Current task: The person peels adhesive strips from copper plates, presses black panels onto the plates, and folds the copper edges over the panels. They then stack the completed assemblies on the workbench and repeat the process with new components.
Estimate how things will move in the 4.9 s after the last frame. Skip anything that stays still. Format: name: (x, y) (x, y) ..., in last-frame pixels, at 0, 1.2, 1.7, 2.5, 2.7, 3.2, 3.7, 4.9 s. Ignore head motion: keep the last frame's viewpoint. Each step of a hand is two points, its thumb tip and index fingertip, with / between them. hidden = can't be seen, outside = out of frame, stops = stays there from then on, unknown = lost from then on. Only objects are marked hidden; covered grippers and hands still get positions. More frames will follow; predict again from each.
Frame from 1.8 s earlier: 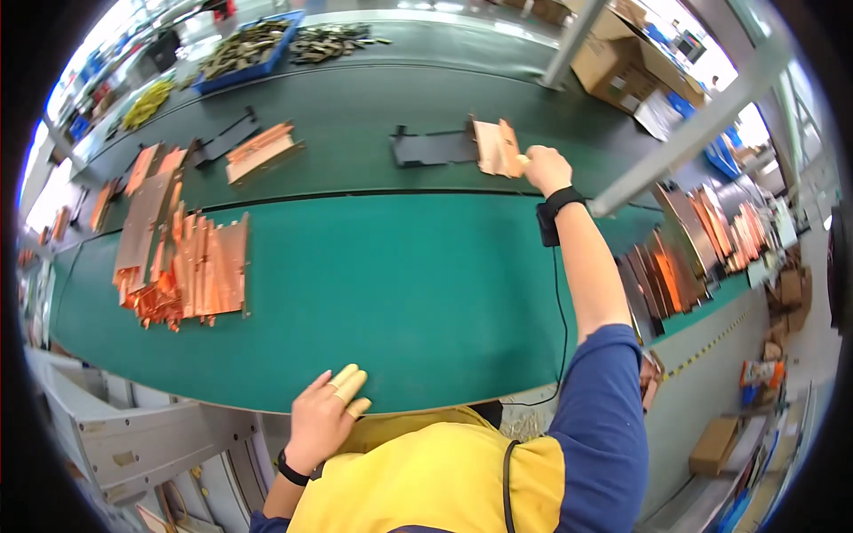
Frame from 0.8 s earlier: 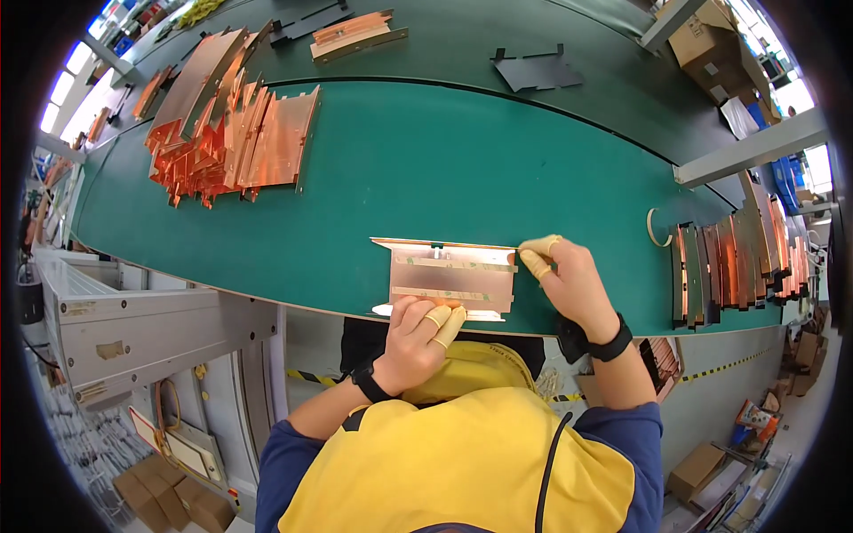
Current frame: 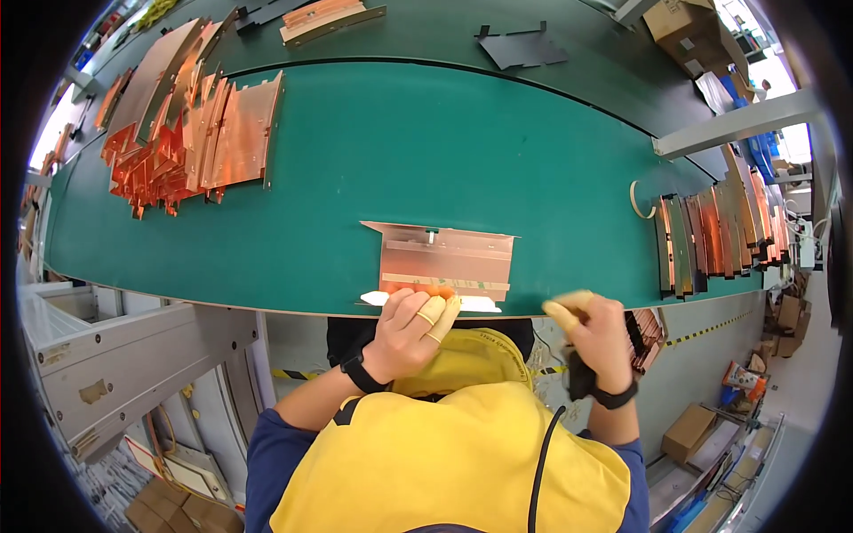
copper plate: (444, 266) (437, 267) (438, 260) (447, 240) (452, 243) (433, 244) (437, 280) (435, 244)
black panel: (521, 48) (521, 48) (521, 48) (559, 60) (541, 67) (491, 187) (423, 227) (426, 233)
left hand: (435, 320)/(453, 301) (430, 322)/(445, 304) (434, 310)/(451, 293) (442, 289)/(459, 271) (446, 295)/(465, 275) (420, 299)/(431, 281) (412, 293)/(422, 282) (419, 284)/(421, 264)
right hand: (549, 309)/(553, 302) (502, 280)/(499, 258) (514, 274)/(511, 262) (557, 85)/(573, 99) (568, 99)/(577, 110) (553, 185)/(557, 184) (504, 224)/(504, 212) (514, 250)/(495, 234)

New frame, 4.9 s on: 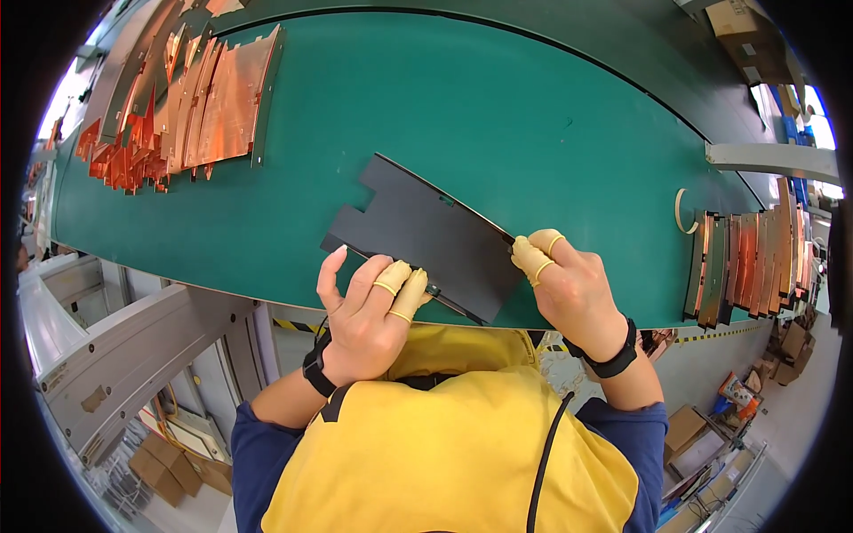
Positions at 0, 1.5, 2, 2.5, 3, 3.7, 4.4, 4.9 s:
copper plate: (437, 251) (430, 259) (426, 264) (438, 256) (507, 285) (682, 249) (731, 267) (728, 279)
black panel: (426, 240) (424, 285) (418, 289) (464, 293) (550, 336) (782, 290) (759, 306) hidden
left hand: (415, 294)/(417, 276) (416, 332)/(425, 313) (350, 300)/(377, 244) (364, 306)/(408, 244) (405, 352)/(399, 309) (729, 300)/(728, 254) (571, 301)/(581, 229) (320, 310)/(324, 265)
right hand: (533, 265)/(512, 247) (501, 309)/(478, 277) (477, 327)/(452, 274) (522, 322)/(521, 282) (546, 359)/(598, 269) (688, 359)/(766, 328) (732, 304)/(763, 303) (557, 13)/outside

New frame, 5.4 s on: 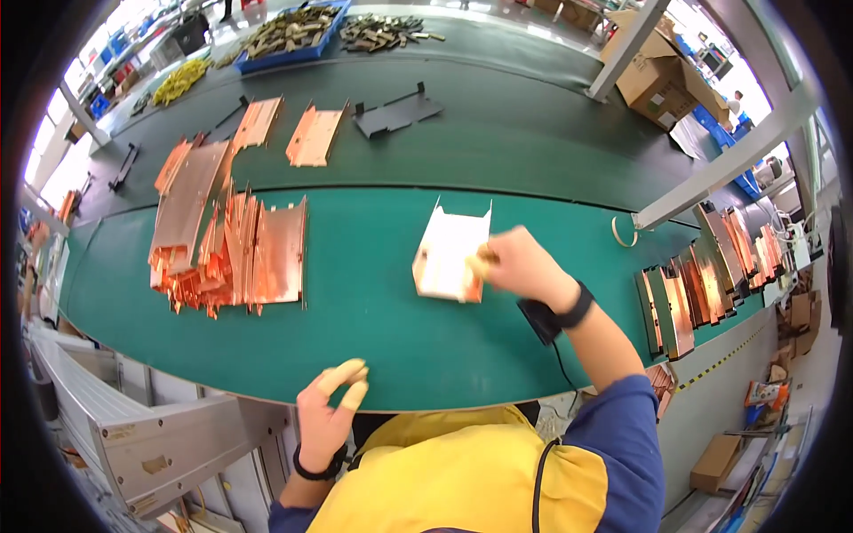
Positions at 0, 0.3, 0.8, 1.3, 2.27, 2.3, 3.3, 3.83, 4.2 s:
copper plate: (452, 253) (480, 362) (465, 358) (466, 356) (467, 343) (467, 341) (451, 349) (477, 357) (457, 344)
left hand: (361, 385)/(356, 364) (441, 404)/(451, 385) (451, 412)/(462, 394) (453, 408)/(463, 389) (451, 419)/(461, 399) (451, 419)/(462, 400) (445, 426)/(452, 407) (440, 418)/(448, 401) (433, 398)/(443, 379)
right hand: (476, 263)/(482, 267) (498, 346)/(495, 346) (470, 320)/(463, 310) (510, 348)/(509, 344) (411, 389)/(415, 385) (409, 388)/(416, 383) (407, 393)/(402, 390) (618, 409)/(619, 410) (597, 395)/(598, 392)

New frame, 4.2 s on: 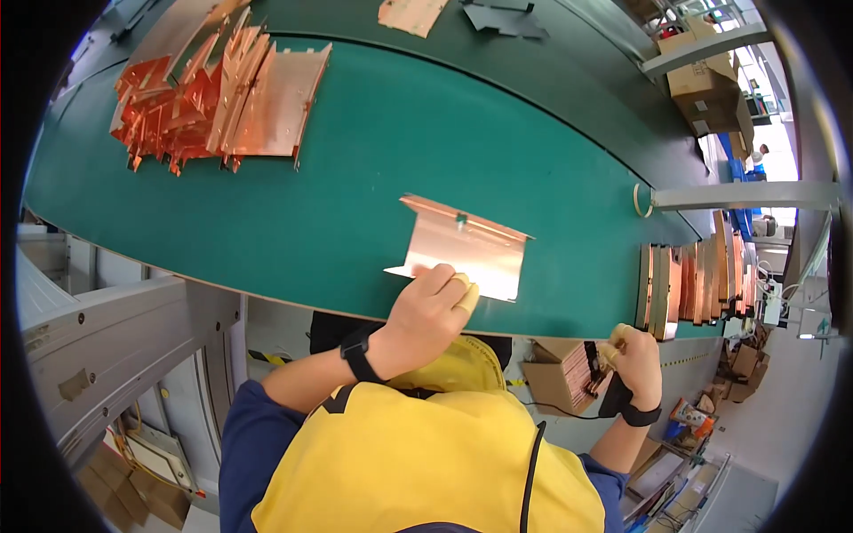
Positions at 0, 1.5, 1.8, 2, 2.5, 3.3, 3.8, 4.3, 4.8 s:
copper plate: (464, 251) (434, 203) (462, 238) (446, 263) (463, 273) (466, 244) (467, 240) (468, 243) (475, 251)
black panel: (504, 19) (538, 26) (550, 140) (482, 223) (468, 237) (465, 238) (465, 234) (466, 239) (468, 250)
left hand: (449, 308)/(469, 286) (398, 273)/(425, 258) (428, 296)/(451, 284) (429, 313)/(448, 295) (440, 288)/(446, 271) (435, 289)/(451, 269) (436, 287)/(449, 269) (444, 286)/(454, 272) (422, 256)/(439, 221)
right hand: (607, 348)/(609, 345) (561, 58)/(563, 66) (583, 179)/(581, 172) (542, 239)/(539, 223) (525, 249)/(518, 232) (532, 252)/(512, 235) (527, 251)/(510, 232) (525, 269)/(502, 249) (484, 303)/(475, 260)

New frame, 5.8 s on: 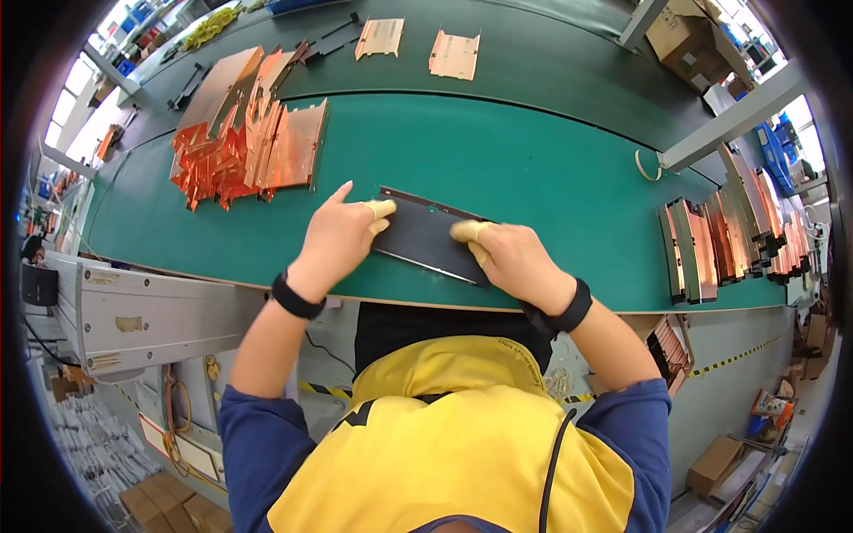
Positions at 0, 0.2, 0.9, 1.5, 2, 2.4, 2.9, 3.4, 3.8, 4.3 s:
copper plate: (431, 237) (424, 238) (427, 237) (441, 231) (710, 217) (705, 233) stops
black panel: (428, 236) (417, 234) (411, 220) (446, 211) (716, 209) hidden hidden hidden hidden hidden
copper plate: (454, 55) (454, 55) (454, 55) (454, 55) (454, 55) (454, 55) (496, 37) (450, 204) (450, 220) (453, 222)
left hand: (385, 238)/(386, 217) (420, 269)/(423, 251) (407, 257)/(416, 240) (435, 253)/(446, 238) (514, 234)/(521, 206) (427, 238)/(425, 215) (392, 228)/(391, 215) (452, 265)/(464, 244) (448, 277)/(462, 250) (447, 277)/(462, 251)
right hand: (472, 252)/(450, 221) (463, 242)/(431, 222) (485, 224)/(454, 209) (481, 264)/(482, 188) (705, 243)/(741, 211) (674, 178)/(689, 146) (508, 64)/(520, 68) (497, 199)/(500, 195) (508, 216)/(511, 219) (541, 292)/(540, 282)

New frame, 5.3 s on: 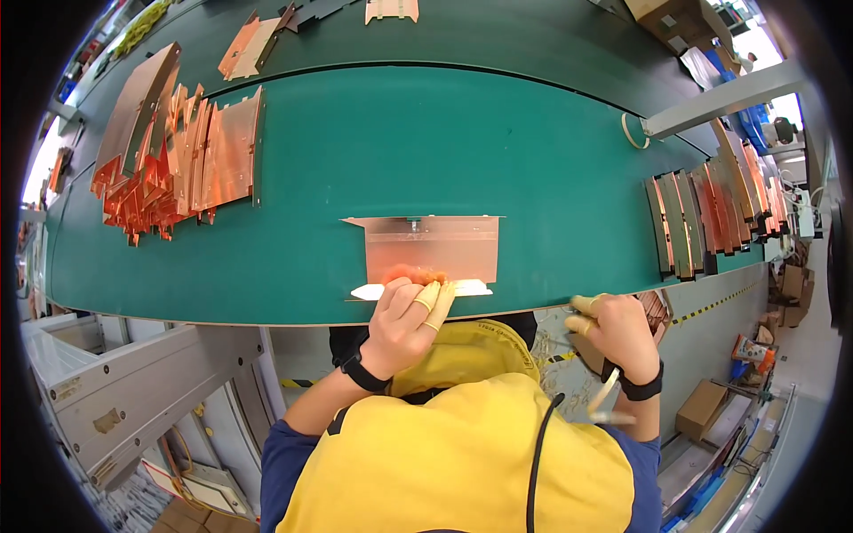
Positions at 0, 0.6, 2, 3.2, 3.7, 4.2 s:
copper plate: (429, 256) (351, 237) (393, 264) stops
black panel: (317, 11) (317, 11) (506, 185) (387, 256) stops
left hand: (433, 305)/(447, 287) (358, 291)/(356, 272) (381, 314)/(392, 300) (378, 300)/(372, 281) stops
right hand: (577, 322)/(583, 319) (397, 24)/(398, 20) (552, 215)/(557, 206) (473, 238)/(455, 230) (482, 241)/(457, 234) (476, 247)/(456, 239)

